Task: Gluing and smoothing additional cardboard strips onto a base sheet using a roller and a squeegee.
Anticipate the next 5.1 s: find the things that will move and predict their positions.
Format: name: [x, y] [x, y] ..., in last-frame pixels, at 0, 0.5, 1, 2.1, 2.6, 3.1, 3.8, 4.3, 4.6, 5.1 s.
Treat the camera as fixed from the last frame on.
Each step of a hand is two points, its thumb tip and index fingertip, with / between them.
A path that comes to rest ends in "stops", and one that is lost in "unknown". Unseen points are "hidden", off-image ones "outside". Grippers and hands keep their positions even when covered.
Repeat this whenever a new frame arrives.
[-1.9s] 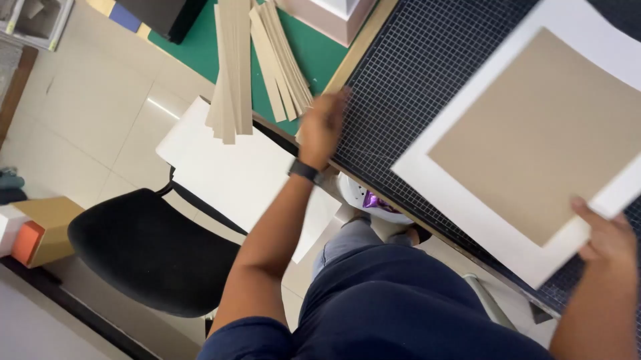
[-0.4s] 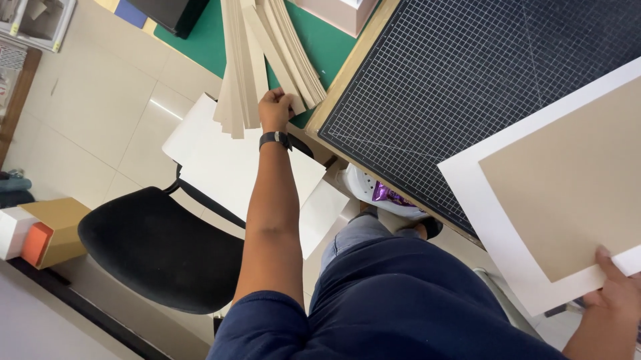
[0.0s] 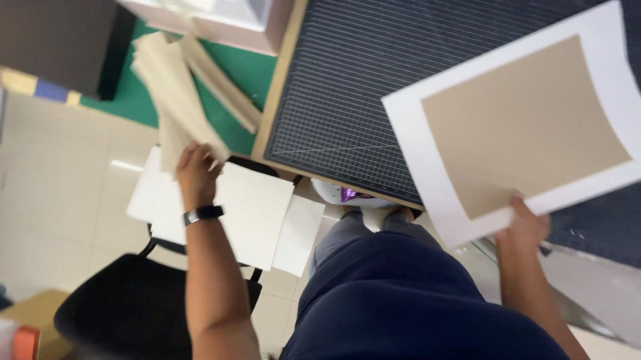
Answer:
white sheet with brown cardboard panel: [523, 125] [529, 130] [524, 131] [524, 131] [557, 119] [566, 116] [578, 116] [576, 119] [559, 119] [550, 118]
narrow cardboard strip: [180, 100] [425, 125] [557, 133] [549, 128] [589, 112] [598, 110] [632, 116] [625, 119] [600, 117] [585, 114]
narrow cardboard strip: [173, 103] [408, 120] [532, 100] [535, 120] [569, 106] [580, 104] [614, 110] [607, 114] [582, 111] [568, 109]
small glue roller with yellow handle: hidden hidden hidden hidden hidden hidden outside outside outside [596, 114]
left hand: [207, 148]/[201, 142] [368, 174]/[371, 163] [485, 139]/[485, 131] [502, 149]/[513, 130] [542, 147]/[566, 120] [549, 151]/[576, 117] [566, 149]/[591, 114] [564, 153]/[591, 116] [548, 158]/[573, 119] [519, 184]/[536, 163]
right hand: [511, 193]/[520, 193] [541, 211]/[545, 211] [537, 152]/[549, 144] [534, 151]/[552, 137] [574, 138]/[595, 120] [568, 137]/[583, 116] outside outside unknown

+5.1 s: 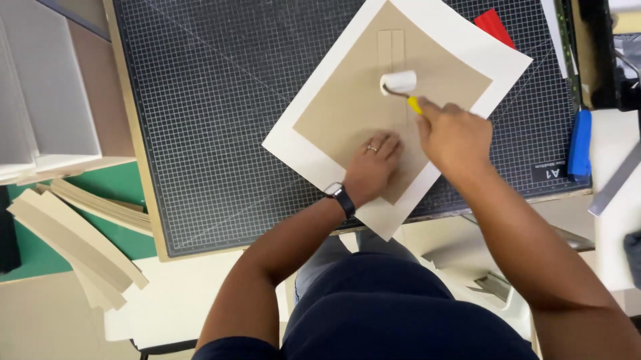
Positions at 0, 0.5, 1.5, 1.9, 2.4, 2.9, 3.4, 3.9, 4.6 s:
small glue roller with yellow handle: [408, 96] [399, 113] [396, 37] [395, 51] [395, 66] [396, 126] [396, 163] [399, 170] [394, 154]
left hand: [398, 169]/[402, 145] [398, 177]/[400, 145] [401, 181]/[401, 148] [398, 182]/[399, 148] [402, 198]/[403, 164] [377, 200]/[383, 174] stops
right hand: [420, 120]/[423, 104] [408, 130]/[411, 116] [406, 59]/[411, 49] [403, 70]/[407, 56] [402, 90]/[408, 77] [406, 154]/[410, 140] [410, 187]/[410, 173] [413, 186]/[415, 172] [409, 170]/[410, 155]

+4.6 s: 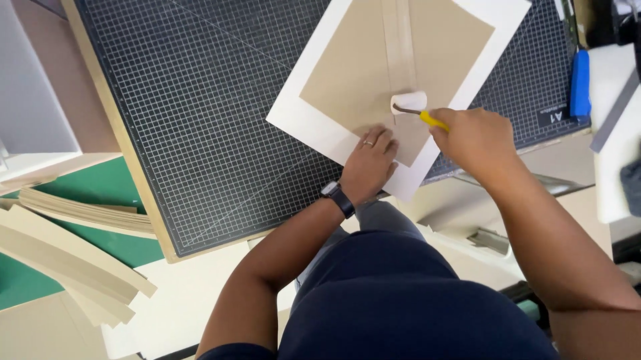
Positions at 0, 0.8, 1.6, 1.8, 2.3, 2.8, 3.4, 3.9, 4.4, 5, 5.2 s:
white sheet with brown cardboard panel: [397, 63] [398, 59] [397, 65] [398, 61] [397, 60] [400, 61] [404, 60] [399, 59] [381, 89] [361, 89] [361, 89]
narrow cardboard strip: [407, 58] [407, 58] [407, 58] [407, 58] [407, 58] [407, 58] [407, 58] [407, 58] [407, 58] [388, 83] [385, 80]
small glue roller with yellow handle: [419, 113] [401, 9] [421, 99] [404, 2] [421, 121] [409, 79] [542, 89] outside hidden hidden hidden
left hand: [395, 162]/[397, 141] [392, 160]/[395, 141] [390, 158]/[394, 145] [389, 158]/[392, 146] [390, 158]/[394, 145] [381, 155]/[388, 145] [410, 164]/[413, 140] [401, 177]/[422, 147] [341, 189]/[326, 144] [351, 116]/[337, 85] [343, 113]/[334, 84]
right hand: [439, 127]/[435, 112] [419, 24]/[416, 16] [437, 115]/[436, 99] [415, 26]/[418, 9] [437, 143]/[435, 127] [419, 103]/[421, 82] [568, 114]/[568, 93] outside [631, 55]/outside [402, 85]/[399, 80] [393, 82]/[396, 77]

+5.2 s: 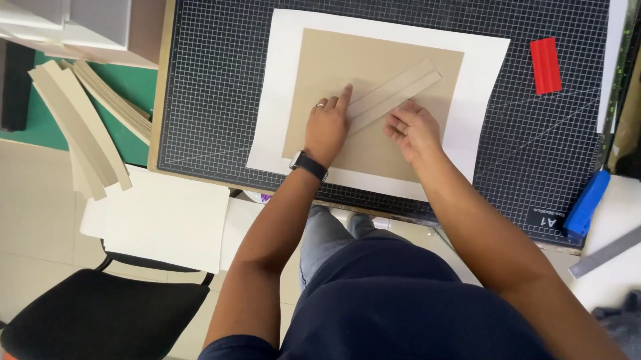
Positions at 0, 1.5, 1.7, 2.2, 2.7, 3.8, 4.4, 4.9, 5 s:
narrow cardboard strip: [391, 104] [476, 118] [491, 110] [466, 116] [462, 116] stops
left hand: [346, 118]/[348, 88] [468, 144]/[448, 113] [472, 125]/[458, 99] [446, 76]/[455, 71] [444, 80]/[464, 61] [450, 77]/[462, 62] [458, 105]/[462, 65] stops
right hand: [396, 108]/[403, 106] [475, 127]/[484, 108] [488, 117]/[499, 101] [463, 123]/[472, 101] [461, 123]/[466, 101] [454, 124]/[464, 103] [461, 136]/[475, 114] [452, 156]/[463, 139] [451, 156]/[462, 139]

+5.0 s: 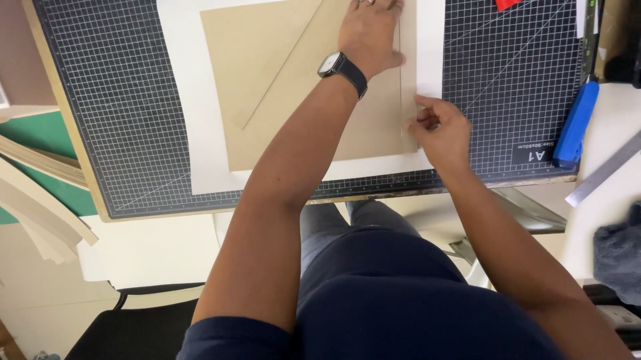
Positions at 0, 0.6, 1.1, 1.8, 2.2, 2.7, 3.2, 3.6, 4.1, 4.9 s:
left hand: [404, 60]/[400, 4] [397, 85]/[401, 59] [397, 92]/[400, 68] [398, 102]/[399, 69] [394, 99]/[405, 65] [400, 102]/[403, 70] [392, 140]/[418, 126] [400, 150]/[413, 146] [403, 150]/[413, 144] [402, 150]/[411, 150]
right hand: [409, 123]/[416, 100] [406, 124]/[414, 101] [421, 103]/[427, 80] [418, 97]/[416, 76] [418, 28]/[407, 13] [410, 44]/[402, 1] [401, 31]/[403, 22] [399, 28]/[400, 6] [405, 8]/outside [419, 26]/outside

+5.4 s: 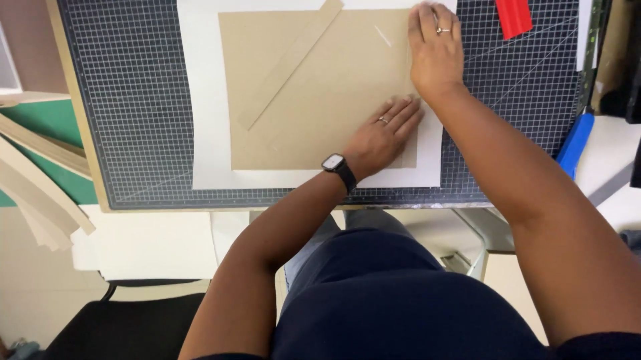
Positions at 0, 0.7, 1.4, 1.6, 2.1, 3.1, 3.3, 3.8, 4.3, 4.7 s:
white sheet with brown cardboard panel: [317, 89] [316, 73] [333, 58] [333, 54] [300, 91] [309, 93] stops
narrow cardboard strip: [414, 90] [410, 93] [287, 134] [284, 130] [217, 126] [216, 110] stops
narrow cardboard strip: [290, 62] [295, 46] [368, 36] [367, 32] [341, 106] [410, 103] [431, 78] [411, 76] stops
left hand: [403, 135]/[421, 111] [401, 164]/[401, 162] [288, 140]/[298, 125] [308, 151]/[318, 134] [344, 126]/[325, 86] [408, 123]/[387, 81] [400, 76]/[394, 49] [381, 46]/[386, 16] [377, 50]/[390, 11] [379, 49]/[390, 11]
right hand: [421, 38]/[415, 9] [416, 22]/[429, 16] [432, 53]/[439, 33] outside [371, 141]/[399, 121] [408, 103]/[416, 85] [425, 83]/[438, 62] [404, 80]/[410, 52] stops

